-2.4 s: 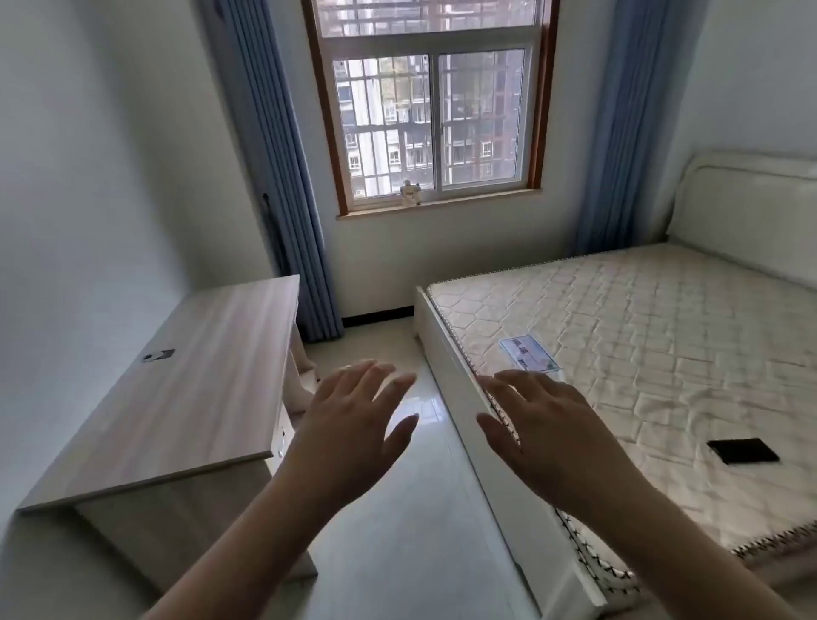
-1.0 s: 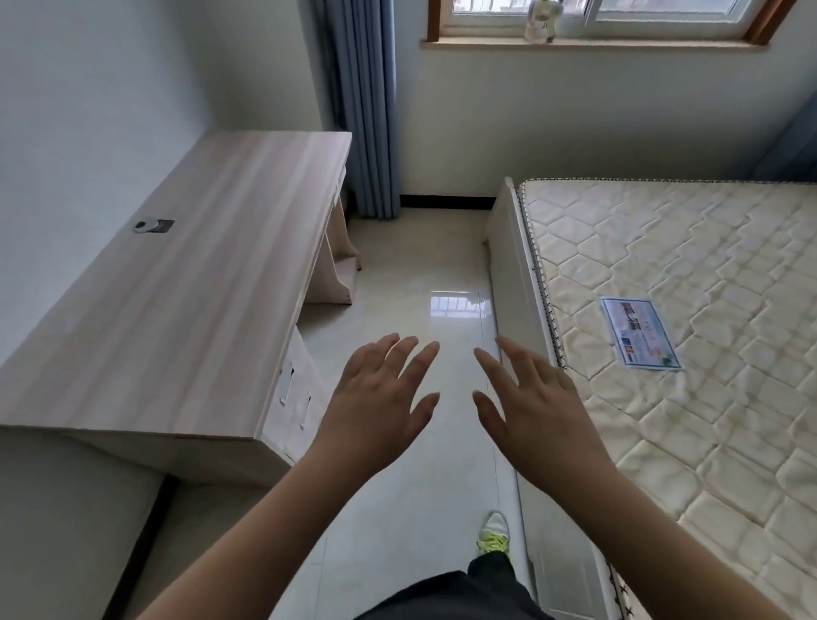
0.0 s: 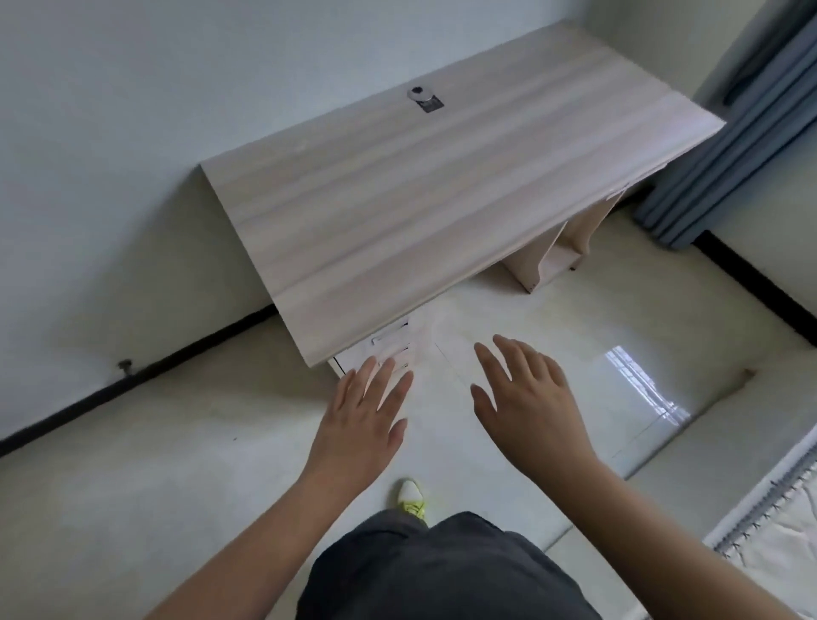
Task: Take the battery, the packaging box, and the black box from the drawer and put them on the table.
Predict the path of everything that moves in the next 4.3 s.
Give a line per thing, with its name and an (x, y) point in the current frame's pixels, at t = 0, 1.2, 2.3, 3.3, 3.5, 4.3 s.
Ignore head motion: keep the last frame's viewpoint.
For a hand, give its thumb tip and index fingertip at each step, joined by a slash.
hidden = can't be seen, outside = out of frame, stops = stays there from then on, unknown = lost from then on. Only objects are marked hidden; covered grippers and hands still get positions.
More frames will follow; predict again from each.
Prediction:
light wooden drawer: (380, 340) (380, 340) (380, 340) (406, 348) (412, 358) (423, 378)
left hand: (399, 419)/(400, 375) (402, 391)/(387, 363) (382, 390)/(370, 364) (411, 397)/(405, 391) (420, 418)/(414, 406) (424, 409)/(421, 404)
right hand: (478, 391)/(489, 352) (428, 364)/(421, 343) (401, 338)/(393, 336) (442, 363)/(439, 363) (453, 378)/(452, 382) (449, 401)/(443, 404)

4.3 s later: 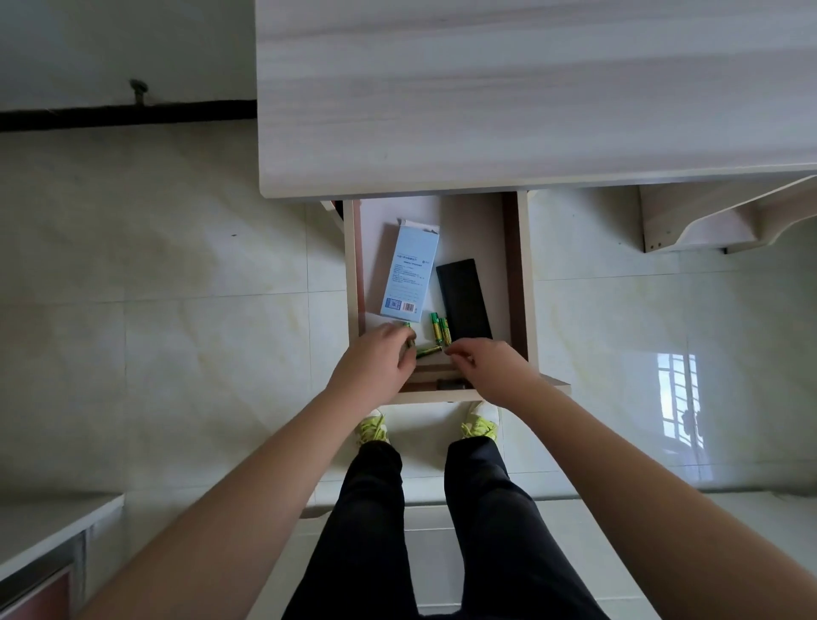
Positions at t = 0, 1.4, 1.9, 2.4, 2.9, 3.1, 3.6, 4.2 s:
light blue packaging box: (410, 271) (409, 241) (349, 252) (297, 255) (281, 271) (282, 281) (281, 294) (292, 295)
bunch of green and gold batteries: (433, 336) (434, 326) (429, 322) (415, 320) (427, 321) (430, 326) (441, 323) (447, 311)
left hand: (412, 345)/(414, 334) (410, 284)/(386, 268) (373, 307)/(357, 302) (352, 309)/(338, 306) (347, 316)/(334, 312) (347, 318)/(335, 315) (350, 323)/(340, 319) (356, 321)/(344, 317)
right hand: (454, 353)/(444, 349) (452, 328)/(456, 319) (445, 332)/(446, 332) (430, 330)/(432, 328) (429, 306)/(423, 312) (435, 310)/(428, 321) (445, 299)/(438, 320) (446, 306)/(445, 304)

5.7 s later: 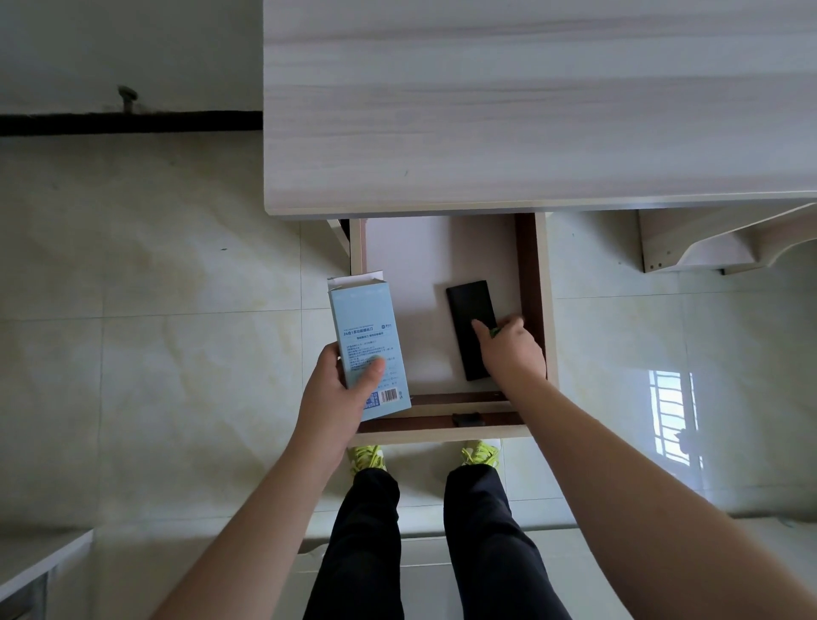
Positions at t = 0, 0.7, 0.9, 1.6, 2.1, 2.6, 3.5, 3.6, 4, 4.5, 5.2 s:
light blue packaging box: (369, 346) (359, 351) (352, 356) (265, 590) hidden hidden hidden hidden outside outside outside
bunch of green and gold batteries: (498, 331) (484, 333) (484, 338) outside hidden hidden hidden hidden outside outside outside
flat black box: (475, 330) (467, 338) (463, 343) (588, 471) outside hidden outside outside outside outside outside
left hand: (378, 354)/(365, 349) (370, 361)/(355, 354) (365, 364)/(350, 359) (302, 540)/(301, 470) unknown
right hand: (478, 320)/(503, 328) (455, 339)/(488, 341) (457, 339)/(482, 339) (617, 483)/(593, 483) unknown

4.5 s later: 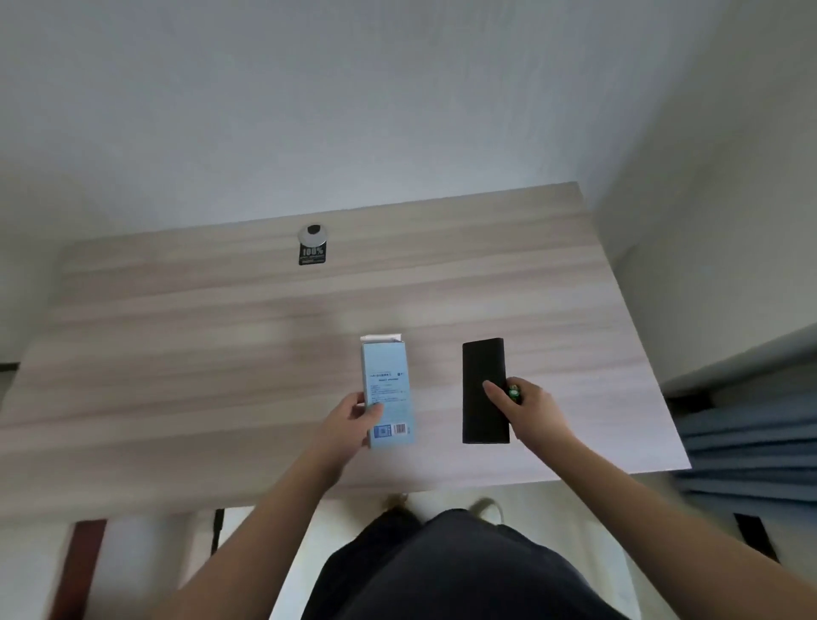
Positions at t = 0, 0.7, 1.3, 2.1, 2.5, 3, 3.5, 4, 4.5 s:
light blue packaging box: (387, 391) (351, 362) (352, 363) (347, 363) stops
bunch of green and gold batteries: (514, 392) (434, 352) (383, 336) (367, 339) (375, 344) (376, 354) stops
flat black box: (485, 391) (427, 359) (426, 356) (426, 356) (426, 356) (426, 356) (415, 356) (393, 355) (396, 356)
left hand: (380, 405)/(379, 399) (346, 377)/(344, 375) (348, 376)/(339, 359) (343, 378)/(334, 358) (346, 380)/(338, 361) (345, 381)/(341, 365) (349, 385)/(347, 359) (345, 382)/(345, 360) (423, 428)/(434, 391)
right hand: (487, 383)/(504, 410) (426, 354)/(445, 372) (378, 329)/(388, 349) (376, 330)/(389, 342) (385, 362)/(389, 356) (391, 373)/(392, 355) (422, 359)/(442, 345) (421, 378)/(427, 361) (493, 468)/(514, 447)

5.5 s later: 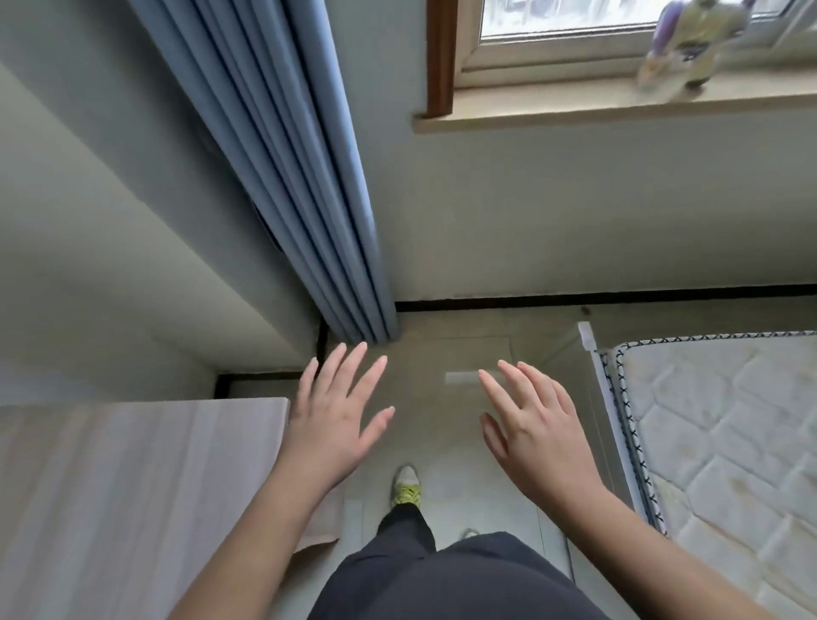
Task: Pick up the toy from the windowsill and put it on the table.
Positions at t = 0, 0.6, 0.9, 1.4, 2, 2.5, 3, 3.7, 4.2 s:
white and purple toy bubble gun: (696, 35) (696, 35) (696, 35) (696, 35) (696, 35) (707, 29) (714, 29) (781, 107) (814, 169)
left hand: (386, 406)/(377, 362) (428, 261)/(433, 238) (500, 201)/(502, 182) (633, 91)/(633, 75) (678, 30)/outside (699, 29)/(699, 2) (707, 33)/outside (766, 100)/(794, 74) (797, 142)/outside
right hand: (491, 413)/(492, 378) (503, 267)/(515, 248) (564, 212)/(577, 199) (687, 115)/(702, 106) (702, 93)/(730, 71) (704, 85)/(727, 68) (730, 78)/(745, 71) (765, 190)/(769, 170) (771, 243)/(786, 236)

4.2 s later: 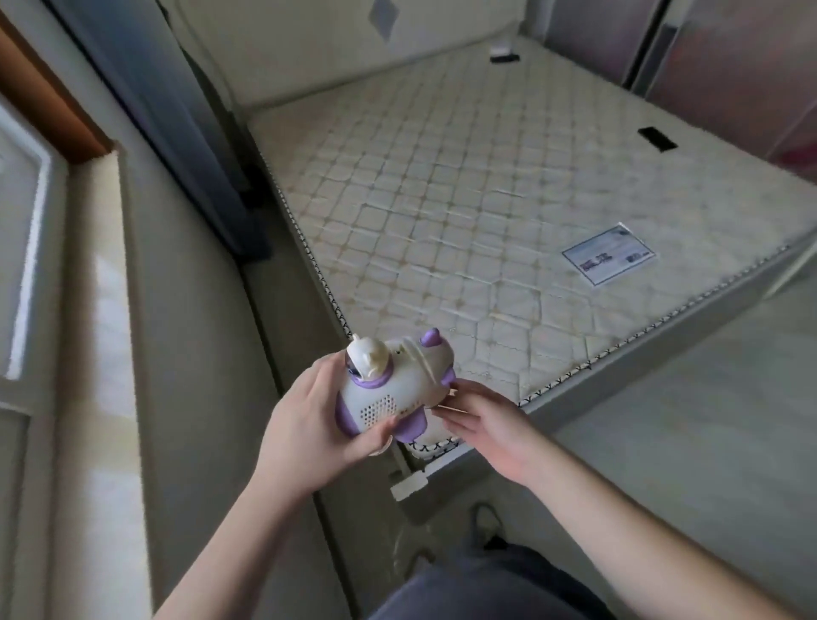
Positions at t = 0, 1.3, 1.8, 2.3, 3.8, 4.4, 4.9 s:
white and purple toy bubble gun: (394, 386) outside outside outside hidden hidden hidden
left hand: (396, 418)/(360, 360) outside outside unknown
right hand: (450, 398)/(435, 385) outside outside outside unknown

